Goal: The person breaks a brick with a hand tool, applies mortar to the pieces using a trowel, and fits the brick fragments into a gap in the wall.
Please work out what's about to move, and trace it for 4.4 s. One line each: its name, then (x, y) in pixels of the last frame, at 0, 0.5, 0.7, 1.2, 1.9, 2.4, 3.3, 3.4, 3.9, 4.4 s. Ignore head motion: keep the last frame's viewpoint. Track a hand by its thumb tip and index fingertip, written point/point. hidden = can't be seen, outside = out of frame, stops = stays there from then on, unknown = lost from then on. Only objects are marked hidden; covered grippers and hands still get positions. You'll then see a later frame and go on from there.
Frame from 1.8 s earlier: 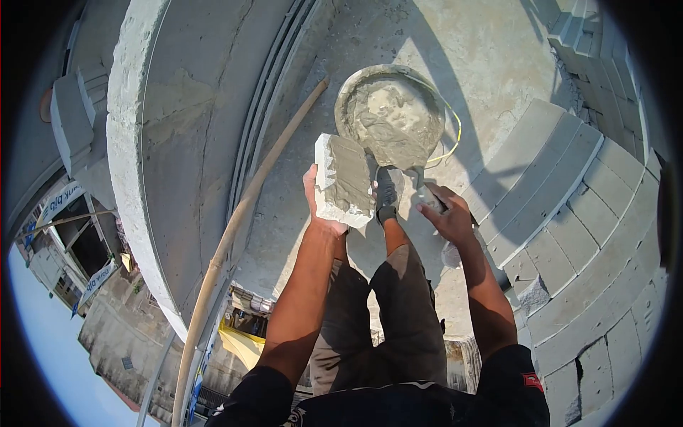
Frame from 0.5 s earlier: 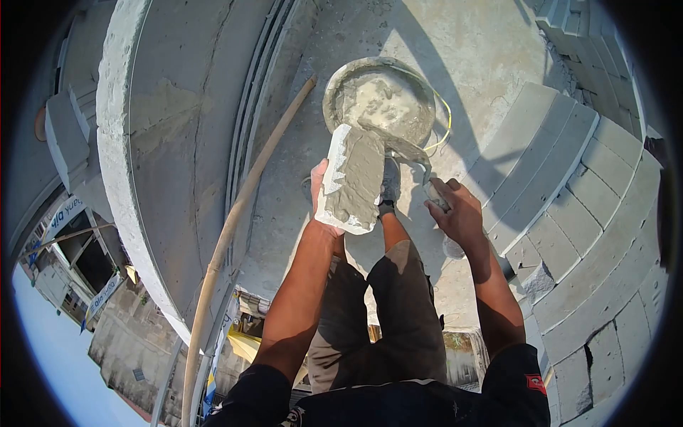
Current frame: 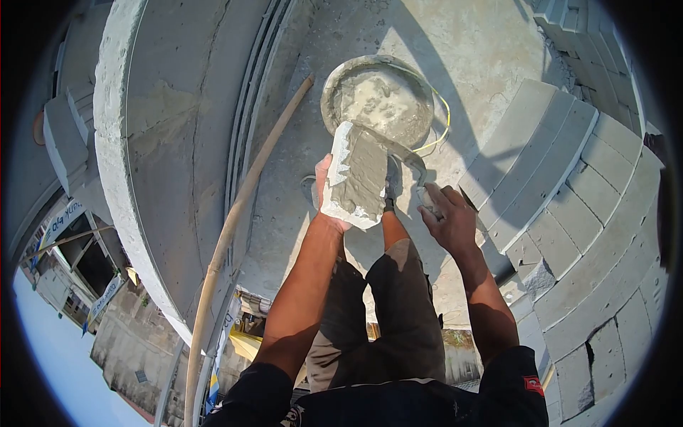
white brick fragment: (355, 175) (354, 172) (354, 171) (350, 170) (308, 309) (319, 367) (291, 397) (281, 383) (226, 351) (217, 335)
metal mortar trowel: (406, 156) (387, 181) (391, 184) (411, 180) (364, 170) (365, 196) stops
left hand: (330, 156)/(366, 147) (327, 153)/(359, 142) (326, 156)/(357, 144) (317, 158)/(353, 144) (283, 306)/(300, 289) (307, 366)/(314, 359) (287, 402)/(287, 391) (275, 388)/(278, 376) (217, 355)/(223, 344) (206, 339)/(212, 329)
right hand: (424, 211)/(430, 186) (426, 246)/(431, 219) (427, 254)/(431, 226) (432, 256)/(440, 228) (394, 205)/(399, 180) (351, 293)/(350, 278) (220, 365)/(210, 356) (207, 360)/(198, 351) (206, 352)/(196, 347) (192, 351)/(186, 342)

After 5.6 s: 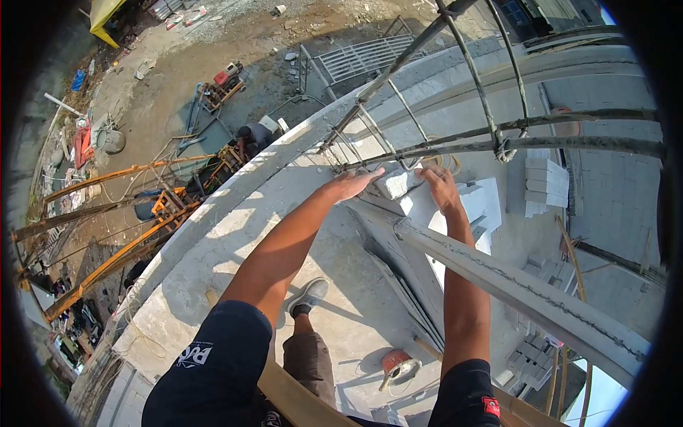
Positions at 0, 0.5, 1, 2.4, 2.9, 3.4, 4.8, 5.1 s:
white brick fragment: (391, 181) (396, 182) (399, 182) (403, 180) (401, 180) (403, 181) stops
left hand: (381, 174)/(364, 170) (371, 184)/(375, 173) (382, 182)/(379, 183) (393, 188)/(365, 175) (390, 184)/(370, 179) (388, 183)/(370, 180) (389, 183)/(366, 174) (390, 183)/(366, 173)

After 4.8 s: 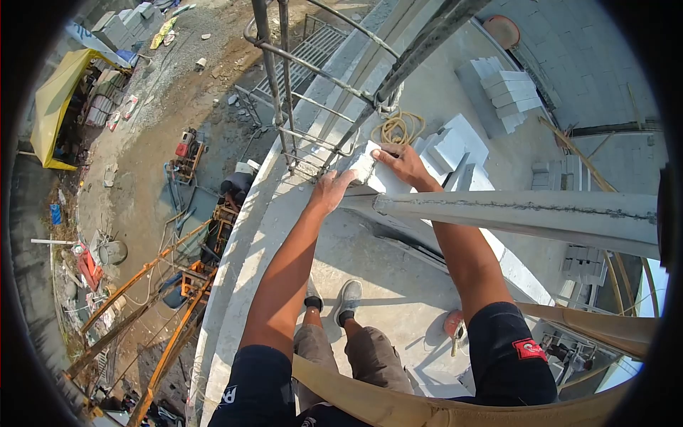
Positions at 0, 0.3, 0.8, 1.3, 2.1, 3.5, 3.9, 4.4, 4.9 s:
left hand: (353, 173)/(334, 174) (353, 172)/(333, 173) (350, 172)/(335, 174) (351, 173)/(340, 175) (325, 201)/(321, 198) (241, 363)/(241, 361) (330, 364)/(317, 355) (453, 380)/(444, 371) (452, 398)/(450, 387)
right hand: (376, 153)/(378, 150) (376, 153)/(378, 150) (376, 153)/(378, 150) (376, 152)/(378, 149) (377, 154)/(380, 149) (410, 394)/(411, 389) (402, 420)/(397, 419) outside outside

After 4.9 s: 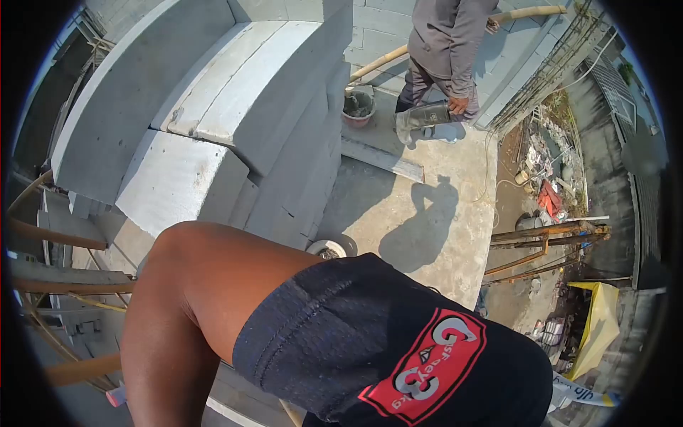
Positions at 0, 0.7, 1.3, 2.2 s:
left hand: (298, 342)/(299, 344) (238, 353)/(244, 354) (231, 320)/(236, 322) (144, 224)/(140, 206)
right hand: outside/(182, 419) (89, 252)/(78, 237) (146, 211)/(144, 167) (148, 173)/(157, 147)

